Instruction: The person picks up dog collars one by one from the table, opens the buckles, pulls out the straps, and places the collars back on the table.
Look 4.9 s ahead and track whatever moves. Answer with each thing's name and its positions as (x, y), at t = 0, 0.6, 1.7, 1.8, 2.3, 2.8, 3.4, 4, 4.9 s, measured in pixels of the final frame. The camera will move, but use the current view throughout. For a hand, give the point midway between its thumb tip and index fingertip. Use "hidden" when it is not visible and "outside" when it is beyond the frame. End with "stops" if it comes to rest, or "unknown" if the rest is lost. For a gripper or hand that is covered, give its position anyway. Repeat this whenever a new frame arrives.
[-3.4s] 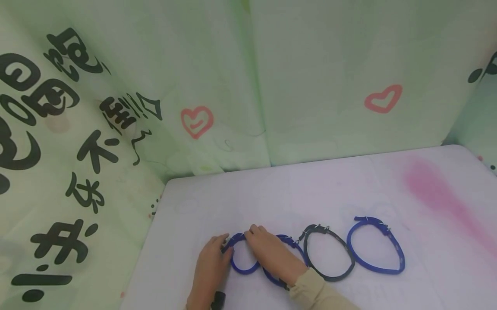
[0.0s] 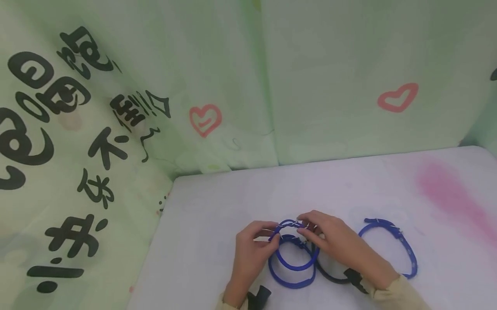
blue dog collar with metal buckle: (296, 245) (308, 243) (318, 242) (318, 242) (319, 243) (323, 243) stops
left hand: (285, 227) (297, 225) (308, 223) (308, 223) (310, 224) (312, 224) (314, 226) stops
right hand: (303, 223) (315, 223) (314, 217) (312, 219) (313, 219) (315, 215) (315, 220) (314, 211) (314, 218)

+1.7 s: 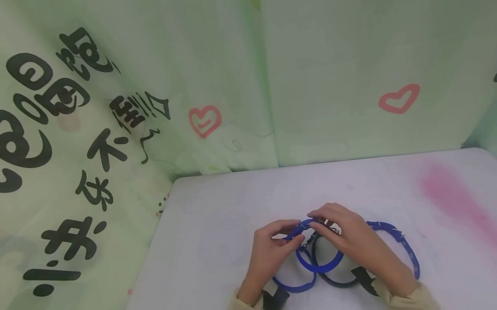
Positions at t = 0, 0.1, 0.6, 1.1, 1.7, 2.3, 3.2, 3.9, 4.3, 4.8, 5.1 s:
blue dog collar with metal buckle: (318, 245) (318, 245) (320, 247) (324, 247) (326, 248) (326, 246) (327, 249) (331, 249) (330, 250) (330, 257) (331, 259)
left hand: (308, 226) (308, 226) (311, 227) (312, 228) (315, 230) (313, 230) (314, 232) (317, 236) (316, 236) (318, 237) (319, 240)

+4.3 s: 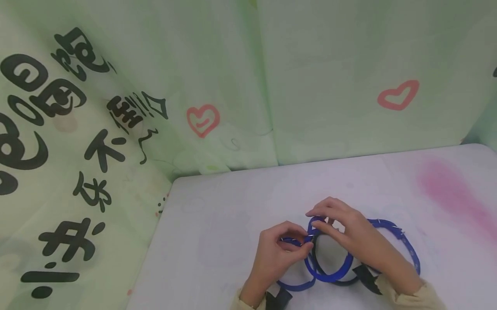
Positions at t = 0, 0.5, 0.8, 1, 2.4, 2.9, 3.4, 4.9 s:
blue dog collar with metal buckle: (329, 250) (329, 257) (331, 259) (331, 259) (326, 254) (315, 248) (311, 244) (310, 242)

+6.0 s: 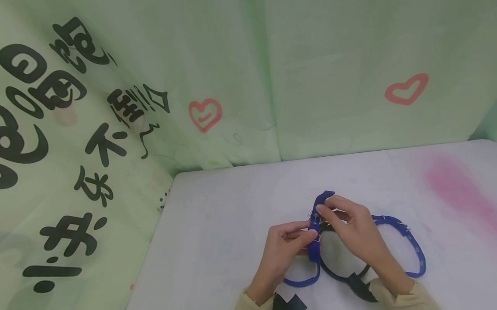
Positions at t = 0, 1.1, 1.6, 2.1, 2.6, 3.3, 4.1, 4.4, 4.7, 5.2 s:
left hand: (321, 224) (318, 222) (320, 225) (320, 227) (320, 227) (316, 226) (309, 220) (306, 218) (303, 216) (302, 214)

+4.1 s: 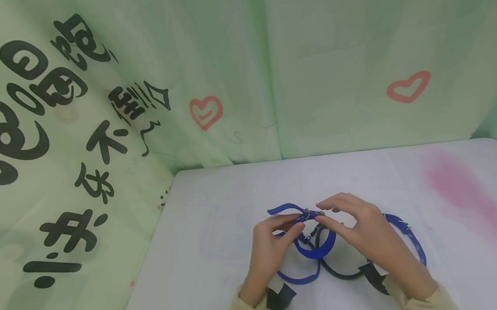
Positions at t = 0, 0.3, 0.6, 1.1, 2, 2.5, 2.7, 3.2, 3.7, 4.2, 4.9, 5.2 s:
blue dog collar with metal buckle: (313, 232) (313, 232) (314, 231) (315, 230) (313, 224) (316, 226) (319, 227) (319, 221) (319, 224) (325, 229) (337, 244) (347, 245)
left hand: (309, 217) (306, 216) (303, 214) (302, 212) (292, 207) (292, 207) (293, 207) (288, 205) (286, 204) (287, 203) (294, 203) (296, 204)
right hand: (321, 213) (323, 213) (325, 212) (328, 213) (343, 213) (339, 211) (334, 209) (343, 205) (353, 201) (358, 193) (315, 207) (305, 225)

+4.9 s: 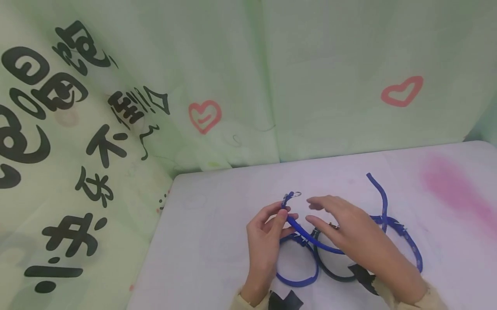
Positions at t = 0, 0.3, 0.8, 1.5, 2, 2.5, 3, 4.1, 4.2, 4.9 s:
blue dog collar with metal buckle: (334, 244) (344, 245) (346, 246) (348, 250) (348, 248) (338, 246) (326, 239) (307, 222) (307, 222) (308, 216)
left hand: (292, 204) (294, 205) (292, 206) (282, 206) (271, 204) (253, 202) (243, 198) (225, 198) stops
right hand: (312, 208) (303, 226) (303, 233) (305, 232) (309, 230) (314, 233) (325, 234) (368, 232) (372, 230) (391, 221)

